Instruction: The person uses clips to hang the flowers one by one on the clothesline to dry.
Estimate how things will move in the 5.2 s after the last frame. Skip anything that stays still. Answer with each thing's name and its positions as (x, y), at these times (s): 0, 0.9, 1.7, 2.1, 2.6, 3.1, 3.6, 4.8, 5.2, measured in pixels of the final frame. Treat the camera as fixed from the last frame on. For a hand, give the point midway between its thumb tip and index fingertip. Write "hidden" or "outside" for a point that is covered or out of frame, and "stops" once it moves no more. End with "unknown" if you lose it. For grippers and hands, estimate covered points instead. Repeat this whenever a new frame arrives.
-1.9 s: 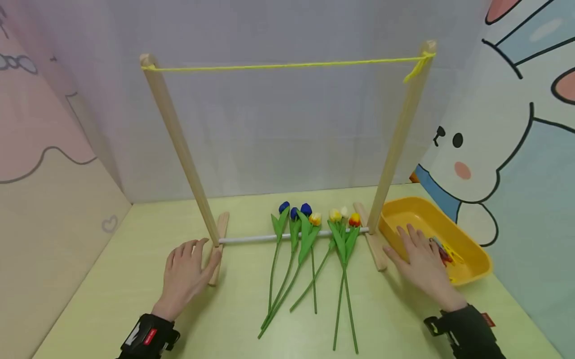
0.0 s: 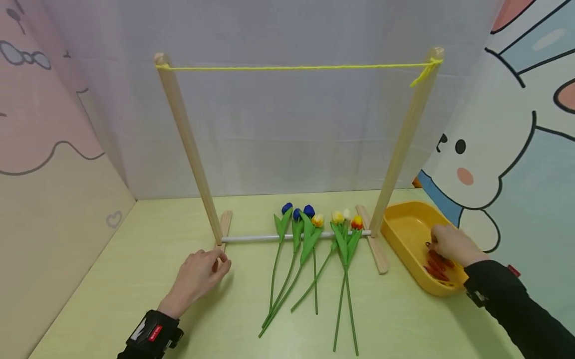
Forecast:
blue tulip: (279, 249) (279, 249) (279, 249) (279, 249) (279, 249) (278, 247) (267, 241) (232, 203) (229, 188)
purple clothespin: (430, 246) (412, 232) (371, 244) (352, 243) (335, 240) (336, 240) (338, 238) (338, 225) (332, 202)
left hand: (226, 263) (233, 262) (250, 264) (264, 264) (268, 264) (275, 261) (267, 246) (237, 203) (232, 189)
right hand: (429, 247) (410, 230) (368, 231) (348, 229) (337, 227) (339, 227) (342, 227) (345, 219) (337, 198)

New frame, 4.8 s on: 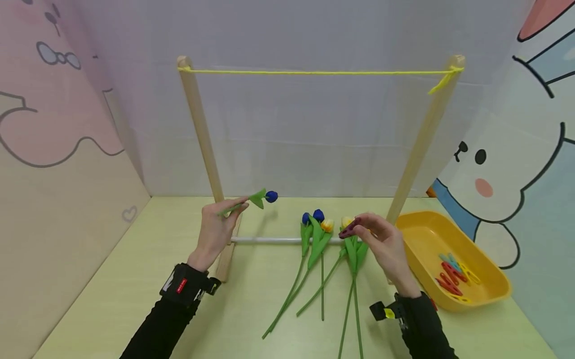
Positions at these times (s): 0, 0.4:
blue tulip: (243, 203) (240, 189)
purple clothespin: (349, 230) (343, 207)
left hand: (247, 204) (243, 190)
right hand: (355, 225) (348, 204)

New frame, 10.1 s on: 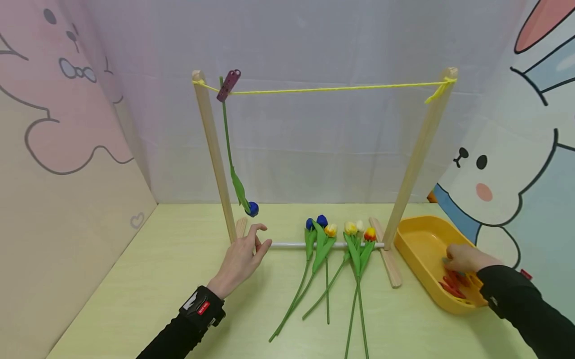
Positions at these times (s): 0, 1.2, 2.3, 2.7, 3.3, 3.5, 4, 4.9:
blue tulip: (307, 269) (307, 269) (307, 269) (307, 269) (305, 268) (304, 262) (296, 248) (292, 213)
light blue clothespin: hidden (439, 229) (365, 229) (357, 232) (361, 233) (365, 229) stops
left hand: (268, 236) (270, 239) (303, 272) (305, 277) (306, 273) (306, 266) (299, 245) (292, 214)
right hand: (444, 264) (431, 216) (362, 222) (353, 226) (360, 226) (363, 224) stops

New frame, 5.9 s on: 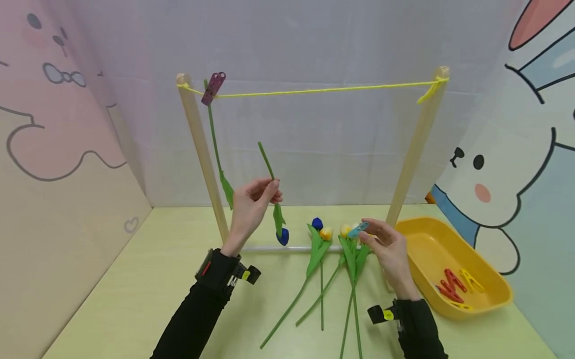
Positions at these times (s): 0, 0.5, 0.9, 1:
blue tulip: (274, 189) (266, 182) (261, 172) (260, 171)
light blue clothespin: (358, 230) (343, 206) (314, 141) (306, 130)
left hand: (278, 184) (270, 175) (265, 164) (264, 162)
right hand: (360, 228) (347, 202) (315, 139) (306, 126)

